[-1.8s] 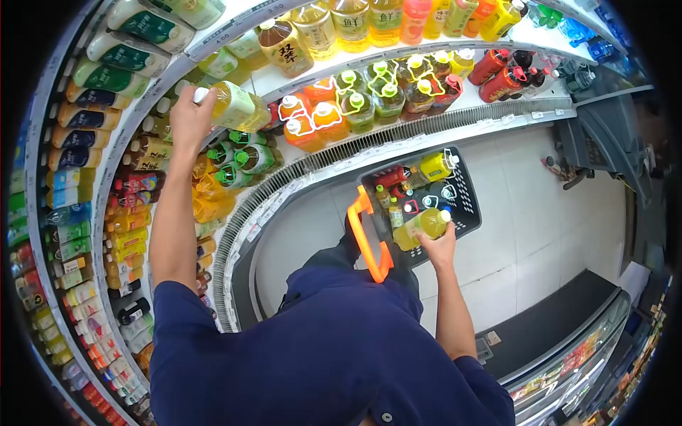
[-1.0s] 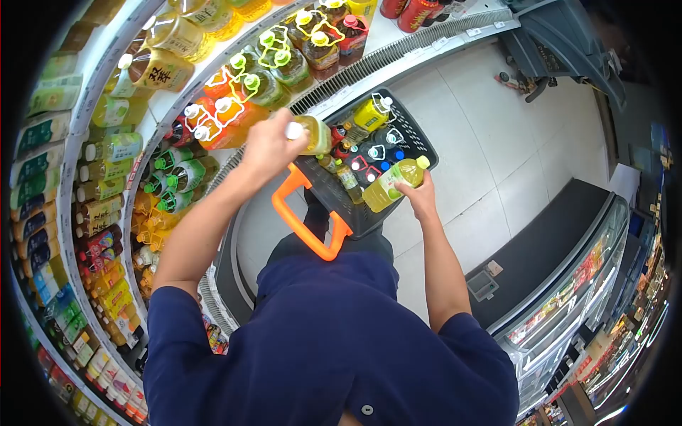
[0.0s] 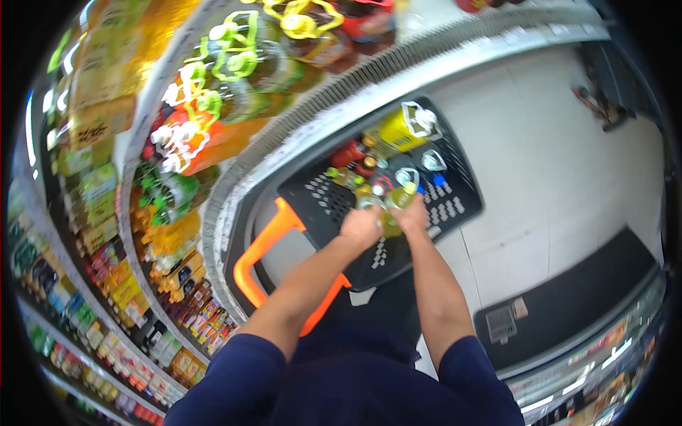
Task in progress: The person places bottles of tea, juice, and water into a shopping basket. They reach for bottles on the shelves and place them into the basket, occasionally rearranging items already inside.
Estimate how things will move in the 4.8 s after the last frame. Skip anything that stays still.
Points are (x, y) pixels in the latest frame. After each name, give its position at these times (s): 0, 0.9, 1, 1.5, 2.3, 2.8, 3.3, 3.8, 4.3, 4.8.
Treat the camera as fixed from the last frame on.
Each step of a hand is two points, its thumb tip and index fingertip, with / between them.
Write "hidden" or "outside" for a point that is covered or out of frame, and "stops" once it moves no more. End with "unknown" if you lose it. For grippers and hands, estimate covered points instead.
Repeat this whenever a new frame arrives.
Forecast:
black shopping basket with orange handle: (378, 194) (378, 194) (378, 194) (343, 232) (313, 291) (313, 303) (304, 303) (287, 300) (276, 302) (273, 302)
yellow tea bottle with white cap: (369, 207) (390, 199) (390, 201) (349, 231) stops
yellow-green drink bottle with yellow cap: (396, 208) (414, 209) (412, 208) (390, 220) stops
left hand: (379, 225)/(373, 215) (372, 222)/(376, 201) (360, 230)/(363, 219) (286, 301)/(282, 296) (281, 337)/(274, 326) (275, 341)/(266, 333) (271, 344)/(263, 335) (266, 354)/(260, 342) (258, 360)/(253, 349) (256, 357)/(250, 348)
right hand: (390, 210)/(413, 197) (401, 224)/(419, 206) (398, 229)/(408, 216) (297, 303)/(303, 290) (292, 335)/(298, 330) (278, 345)/(289, 337) (273, 347)/(283, 339) (273, 348)/(278, 337) (261, 356)/(269, 343) (253, 359)/(261, 349)

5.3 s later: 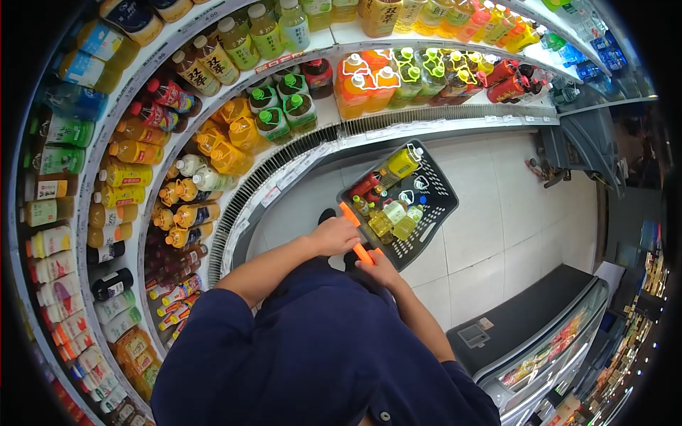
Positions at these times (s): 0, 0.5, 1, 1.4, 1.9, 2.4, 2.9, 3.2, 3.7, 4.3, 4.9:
large green tea bottle with green cap: (274, 126) (274, 126) (275, 123) (276, 130) (320, 145) (397, 203) (376, 191) (369, 194) stops
large green tea bottle with green cap: (300, 113) (300, 113) (300, 113) (300, 113) (300, 113) (300, 113) (300, 113) (300, 113) (300, 113) (301, 116) (334, 143)
left hand: (357, 241)/(352, 239) (290, 139)/(280, 125) (288, 126)/(280, 122) (275, 121)/(266, 128) (329, 137)/(313, 141) (400, 210)/(396, 207) (366, 200)/(364, 199) (359, 206)/(354, 206) (316, 139)/(311, 137) (298, 121)/(291, 120) (354, 139)/(343, 135)
right hand: (357, 264)/(364, 263) (342, 240)/(353, 235) (340, 225)/(350, 218) (342, 226)/(352, 220) (358, 209)/(361, 207) (415, 199)/(404, 197) (385, 184)/(393, 201) (374, 188)/(390, 202) (378, 202)/(379, 207) (377, 218)/(374, 220) (384, 219)/(377, 218)

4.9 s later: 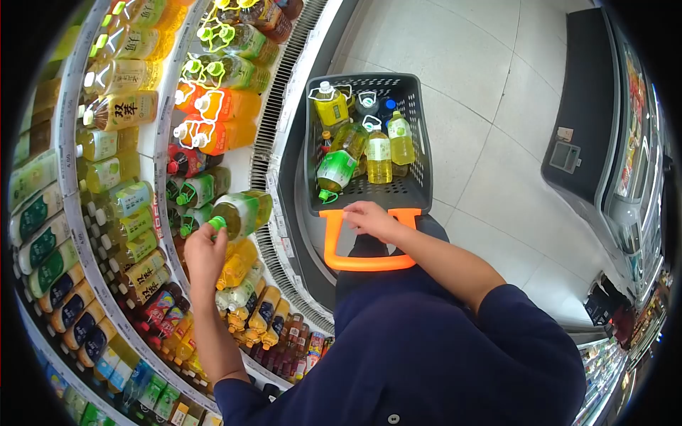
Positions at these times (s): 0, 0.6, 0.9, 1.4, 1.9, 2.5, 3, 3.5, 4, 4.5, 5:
black shopping basket with orange handle: (370, 145) (370, 145) (370, 145) (370, 145) (370, 145) (353, 154) (350, 200) (356, 240) (377, 287) (388, 315) (390, 332)
large green tea bottle with green cap: (241, 213) (389, 154) (383, 166) (386, 151) (394, 130) stops
left hand: (223, 230)/(215, 238) (393, 192)/(387, 191) (375, 208)/(370, 208) (374, 191)/(374, 188) (393, 178)/(388, 169) (367, 255)/(356, 264) (369, 265)/(357, 269) (368, 289)/(360, 289) (378, 317)/(374, 317) (393, 338)/(392, 334) (407, 345)/(397, 341)
right hand: (343, 215)/(343, 212) (401, 141)/(391, 148) (389, 160)/(393, 157) (385, 139)/(400, 137) (398, 128)/(410, 125) (376, 269)/(382, 262) (376, 273)/(381, 260) (380, 294)/(385, 282) (400, 316)/(396, 306) (415, 324)/(411, 317) (418, 329)/(413, 321)

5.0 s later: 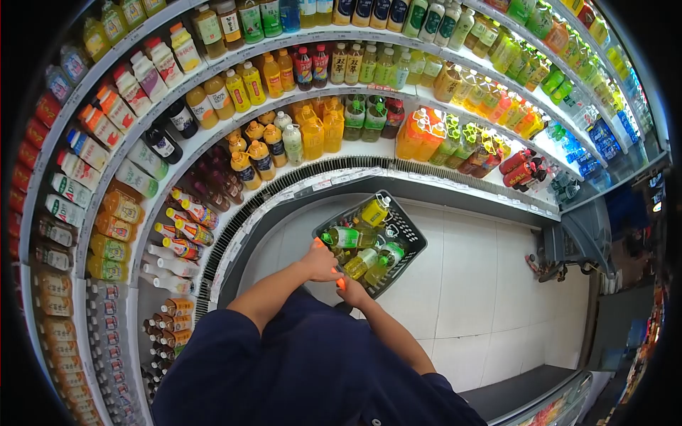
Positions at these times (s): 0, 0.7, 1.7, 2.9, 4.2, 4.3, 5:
small red-label iced tea bottle: (303, 67) (303, 67) (303, 67) (305, 61) (354, 251) (350, 254) (343, 267)
small red-label iced tea bottle: (320, 66) (320, 66) (320, 66) (319, 60) (365, 269) (362, 276) (352, 280)
left hand: (339, 274)/(328, 268) (325, 254)/(323, 254) (314, 259)/(318, 255) (312, 53)/(304, 45) (354, 239)/(359, 235) (351, 244)/(356, 242) (337, 259)/(337, 258)
right hand: (336, 290)/(341, 282) (335, 279)/(340, 276) (319, 268)/(329, 268) (316, 52)/(322, 44) (373, 260)/(378, 259) (369, 267)/(375, 266) (339, 261)/(344, 261)

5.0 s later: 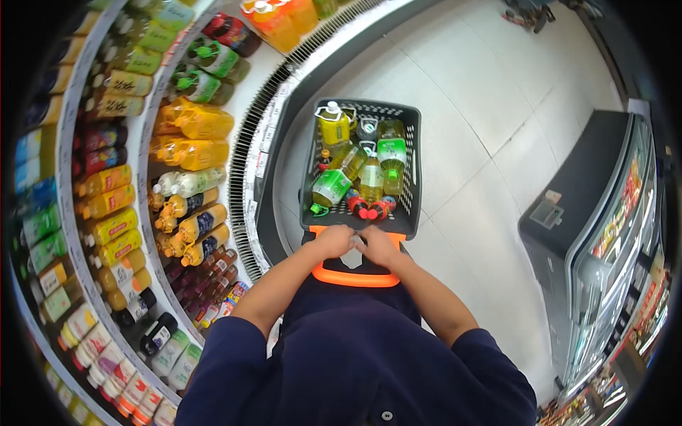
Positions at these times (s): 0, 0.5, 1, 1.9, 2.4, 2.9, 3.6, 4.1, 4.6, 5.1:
black shopping basket with orange handle: (362, 167) (358, 175) (358, 176) (357, 181) (355, 185) (357, 185) (354, 185) (355, 188) stops
left hand: (353, 242)/(351, 237) (347, 281)/(336, 281) (346, 289)/(337, 282) (343, 297)/(333, 289) (335, 295)/(331, 290) (335, 295)/(331, 290) (334, 300)/(330, 294) (334, 302)/(331, 294) (333, 308)/(329, 300) (329, 311)/(331, 299)
right hand: (356, 245)/(359, 234) (353, 297)/(366, 279) (356, 292)/(367, 278) (356, 290)/(366, 274) (335, 298)/(348, 280) (337, 297)/(346, 284) (338, 298)/(347, 284) (340, 300)/(347, 288) (343, 296)/(350, 285) (336, 304)/(346, 288)

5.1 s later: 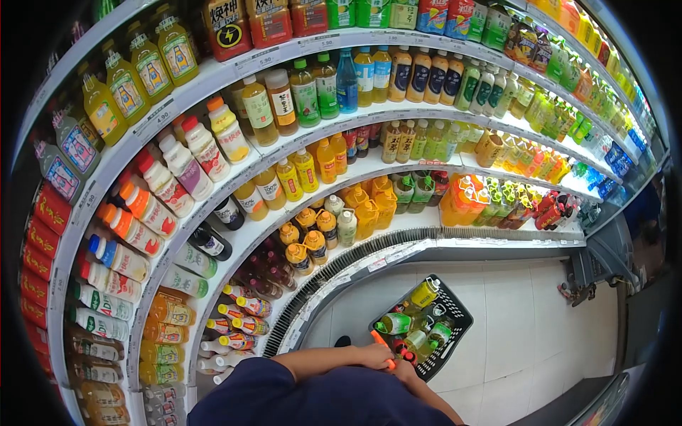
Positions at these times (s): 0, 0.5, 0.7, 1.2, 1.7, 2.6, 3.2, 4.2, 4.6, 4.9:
black shopping basket with orange handle: (422, 325) (421, 327) (421, 326) (420, 324) (419, 323) (418, 323) (417, 323) (414, 326) (411, 329) (406, 329)
left hand: (386, 365)/(389, 361) (385, 364)/(391, 360) (386, 363)/(389, 360) (384, 364)/(389, 359) (384, 363)/(389, 358) (383, 362)/(390, 358) (383, 362)/(389, 359) (378, 366)/(383, 362) (375, 366)/(382, 363) (372, 368)/(377, 366)

